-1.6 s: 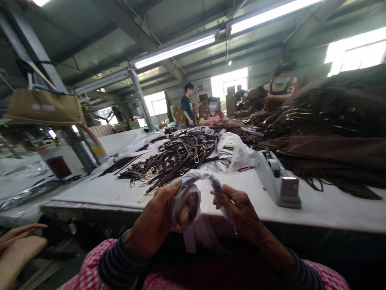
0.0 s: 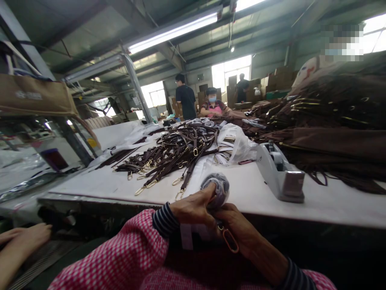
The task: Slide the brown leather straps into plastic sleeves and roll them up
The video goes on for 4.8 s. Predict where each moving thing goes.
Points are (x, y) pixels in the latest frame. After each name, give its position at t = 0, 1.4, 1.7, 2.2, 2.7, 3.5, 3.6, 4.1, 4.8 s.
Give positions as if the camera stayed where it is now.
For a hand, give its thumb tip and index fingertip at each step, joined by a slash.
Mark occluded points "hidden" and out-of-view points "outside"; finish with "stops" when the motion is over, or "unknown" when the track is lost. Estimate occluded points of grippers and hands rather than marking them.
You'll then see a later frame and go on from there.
right hand: (209, 214)/(209, 217) (223, 193)/(222, 185) (222, 191)/(223, 179) (220, 192)/(218, 185) (220, 195)/(217, 185) (217, 200)/(214, 192) (217, 200)/(214, 192) (222, 202)/(219, 198) (220, 201)/(217, 197)

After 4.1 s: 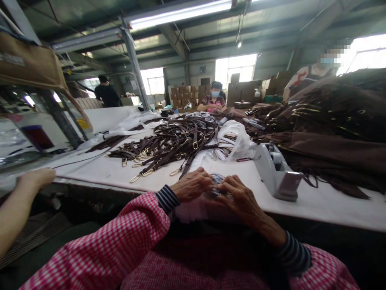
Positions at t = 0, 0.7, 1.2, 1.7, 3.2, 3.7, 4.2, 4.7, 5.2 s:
left hand: (215, 189)/(214, 190) (212, 182)/(210, 189) (215, 188)/(214, 189) (214, 195)/(212, 190) (211, 200)/(206, 194) (211, 200)/(206, 195) (213, 198)/(207, 194) (211, 197)/(214, 182) (209, 196)/(208, 184)

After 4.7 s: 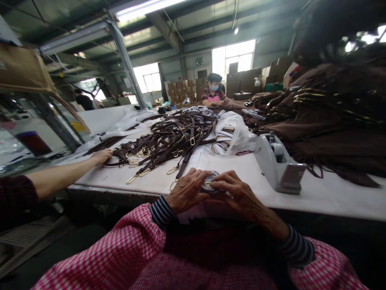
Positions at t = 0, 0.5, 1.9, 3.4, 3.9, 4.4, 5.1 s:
brown leather strap in plastic sleeve: (210, 183) (210, 181) (212, 181) (180, 211) (217, 176) (217, 176) (213, 178)
left hand: (209, 195)/(212, 178) (207, 193)/(206, 181) (208, 195)/(212, 188) (177, 209)/(178, 217) (222, 183)/(219, 182) (219, 184)/(212, 190) (224, 209)/(222, 181)
right hand: (217, 193)/(209, 186) (219, 193)/(210, 189) (216, 194)/(210, 189) (216, 186)/(215, 184) (231, 185)/(225, 172) (232, 189)/(232, 190) (229, 206)/(232, 215)

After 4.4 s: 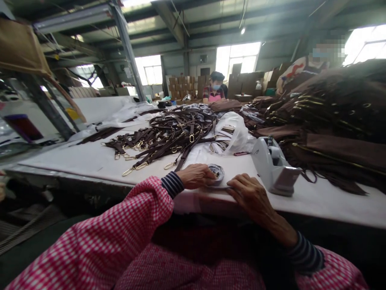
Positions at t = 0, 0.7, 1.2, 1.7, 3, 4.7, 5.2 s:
white paper strip: hidden hidden hidden hidden hidden (235, 153) (238, 197)
left hand: (217, 182)/(209, 187) (219, 206)/(220, 180) (216, 189)/(219, 184) (218, 186)/(218, 187) (219, 185)/(215, 185) unknown
right hand: (229, 188)/(228, 189) (225, 204)/(227, 213) (232, 177)/(231, 181) (229, 181)/(218, 180) (215, 172)/(207, 184) (236, 144)/(235, 149) (225, 186)/(222, 188)

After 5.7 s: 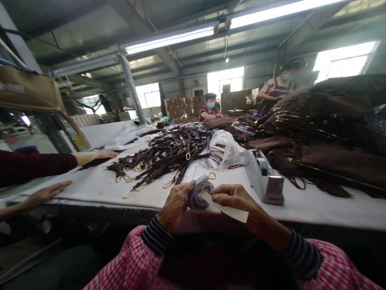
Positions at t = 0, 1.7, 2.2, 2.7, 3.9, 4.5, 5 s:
brown leather strap in plastic sleeve: (200, 194) hidden hidden (211, 185) (210, 189) (208, 189) (211, 189)
white paper strip: (224, 207) hidden hidden hidden hidden (209, 196) (209, 198)
right hand: (211, 196)/(209, 197) (343, 189)/(332, 185) (371, 177)/(368, 191) (208, 206)/(216, 205) (213, 191)/(213, 190) (211, 190)/(215, 195) (215, 194)/(215, 200)

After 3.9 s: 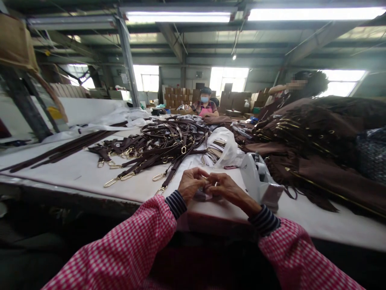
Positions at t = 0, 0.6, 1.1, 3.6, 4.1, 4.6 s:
brown leather strap in plastic sleeve: (205, 188) (203, 188) (209, 189) (200, 216) (206, 214) (207, 180)
white paper strip: hidden (204, 195) (205, 198) (202, 223) (206, 220) (206, 188)
left hand: (210, 183)/(208, 178) (209, 199)/(205, 190) (214, 209)/(214, 198) (210, 217)/(205, 222) (211, 225)/(217, 213) (206, 189)/(206, 181)
right hand: (209, 190)/(208, 190) (207, 190)/(211, 196) (212, 195)/(211, 202) (215, 224)/(206, 214) (212, 226)/(210, 218) (283, 182)/(280, 185)

